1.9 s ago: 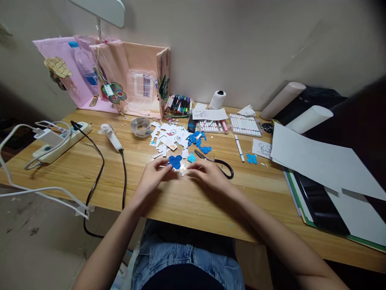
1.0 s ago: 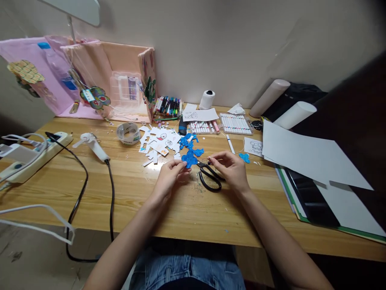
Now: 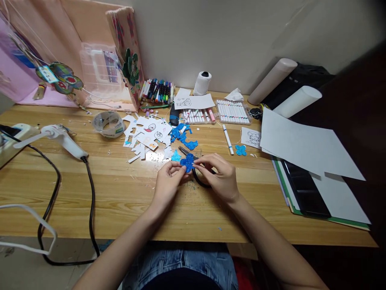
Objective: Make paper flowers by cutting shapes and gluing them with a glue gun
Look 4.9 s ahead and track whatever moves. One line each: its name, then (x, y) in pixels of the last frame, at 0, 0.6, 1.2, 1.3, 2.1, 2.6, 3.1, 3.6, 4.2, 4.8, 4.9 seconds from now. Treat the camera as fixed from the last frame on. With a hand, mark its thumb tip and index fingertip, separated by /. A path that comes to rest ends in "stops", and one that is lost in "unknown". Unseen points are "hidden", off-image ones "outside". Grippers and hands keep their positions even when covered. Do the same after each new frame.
right hand: (197, 166)/(194, 166) (194, 166)/(199, 168) (195, 166)/(201, 162) (193, 166)/(196, 161) (204, 162)/(200, 161) (292, 179)/(306, 180) unknown

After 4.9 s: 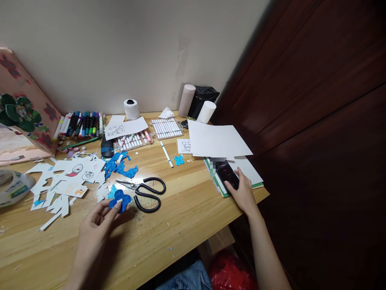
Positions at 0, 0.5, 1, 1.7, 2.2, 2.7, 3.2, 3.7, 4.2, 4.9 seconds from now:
dark blue paper flower: (120, 201) (124, 202) (122, 202) (122, 202) (122, 202) (123, 201) (122, 202) (124, 202) (131, 205) (132, 206)
black smartphone: (227, 176) (234, 184) (226, 171) (226, 175) stops
left hand: (123, 204)/(120, 201) (125, 208)/(122, 203) (123, 206)/(120, 203) (124, 207)/(121, 203) (124, 206)/(121, 203) (124, 206)/(121, 204) (124, 206)/(121, 203) (125, 207)/(122, 203) (127, 209)/(128, 208) (128, 210)/(127, 210)
right hand: (229, 180)/(236, 167) (233, 196)/(247, 179) (223, 180)/(238, 167) (237, 178)/(229, 167) (241, 180)/(230, 173) (244, 185)/(232, 179) (239, 184)/(228, 177) (243, 182)/(240, 171) (139, 207)/(141, 202) (134, 208)/(137, 205)

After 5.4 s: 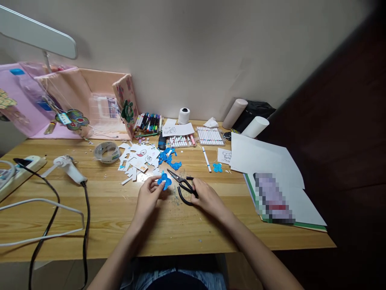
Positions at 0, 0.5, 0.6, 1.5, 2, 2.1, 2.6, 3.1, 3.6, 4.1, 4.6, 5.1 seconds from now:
dark blue paper flower: (164, 181) (181, 180) (183, 180) (181, 185) stops
black scissors: (183, 184) (193, 172) (195, 172) (188, 171) stops
green paper strip: hidden hidden hidden hidden hidden hidden hidden hidden (144, 137) (152, 149) (157, 158) (157, 159)
left hand: (166, 181)/(161, 177) (183, 180)/(174, 173) (184, 179)/(175, 171) (165, 167)/(173, 173) (158, 166)/(166, 176) (154, 166)/(162, 178) (143, 171)/(152, 183) (144, 157)/(150, 154) (146, 162)/(150, 155) (142, 151)/(145, 152) (148, 155)/(152, 157) (151, 157)/(154, 160)
right hand: (196, 195)/(194, 192) (202, 186)/(200, 185) (198, 181)/(197, 180) (173, 174)/(172, 171) (160, 175)/(168, 179) (158, 179)/(166, 181) (156, 181)/(157, 186) (151, 150)/(153, 153) (144, 139)/(144, 135) (145, 148)/(145, 148) (148, 155)/(149, 155) (151, 158)/(153, 157)

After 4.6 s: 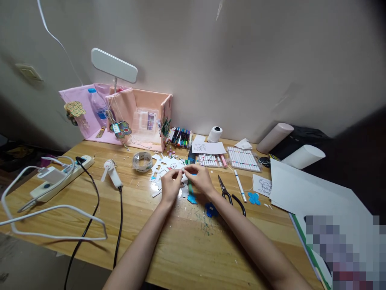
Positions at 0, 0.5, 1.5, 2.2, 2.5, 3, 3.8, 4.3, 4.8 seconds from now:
left hand: (183, 170)/(185, 172) (186, 173)/(188, 177) (187, 174)/(187, 177) (193, 175)/(193, 173) (191, 174)/(191, 176) (189, 175)/(188, 176) (181, 172)/(185, 170) (187, 174)/(191, 171) (194, 175)/(195, 171)
right hand: (183, 170)/(182, 170) (187, 175)/(188, 173) (189, 173)/(188, 172) (193, 172)/(192, 173) (192, 173)/(192, 173) (189, 174)/(189, 173) (199, 166)/(197, 163) (200, 168)/(197, 164) (197, 176)/(193, 173)

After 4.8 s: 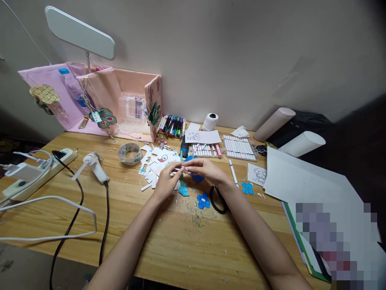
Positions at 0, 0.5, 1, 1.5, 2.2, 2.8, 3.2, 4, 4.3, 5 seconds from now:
left hand: (183, 168)/(186, 163) (180, 167)/(179, 168) (173, 167)/(174, 165) (174, 166)/(177, 164) (181, 172)/(177, 174) (187, 166)/(187, 167) (169, 159)/(168, 161) (179, 157)/(175, 161) (189, 168)/(188, 172) (191, 174)/(187, 165)
right hand: (187, 170)/(182, 166) (197, 164)/(191, 161) (197, 163)/(194, 165) (200, 160)/(193, 160) (199, 162)/(194, 161) (196, 163)/(193, 163) (224, 146)/(221, 148) (213, 172)/(209, 170) (219, 178)/(213, 175) (214, 183)/(212, 180)

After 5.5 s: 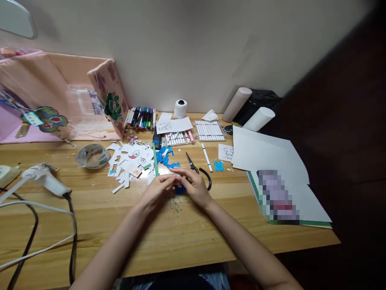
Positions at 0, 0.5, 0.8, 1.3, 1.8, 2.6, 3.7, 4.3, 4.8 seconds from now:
white paper with cartoon drawing: (174, 125) (174, 125) (174, 125) (172, 126) (175, 112) (181, 134) stops
small blank white paper piece: (165, 118) (165, 118) (165, 118) (165, 118) (164, 119) (164, 120) (172, 165) stops
left hand: (178, 176)/(182, 180) (178, 175)/(180, 177) (174, 171)/(175, 173) (169, 168)/(171, 171) (164, 167)/(167, 170) (155, 161)/(158, 163) (167, 173)/(172, 169) (169, 176)/(177, 168) (166, 175)/(173, 173)
right hand: (179, 177)/(171, 171) (179, 178)/(171, 171) (195, 158)/(189, 153) (185, 135)/(183, 131) (195, 113)/(190, 110) (168, 124)/(161, 122) (172, 161)/(170, 162) (174, 158)/(174, 158) (171, 164)/(169, 162)

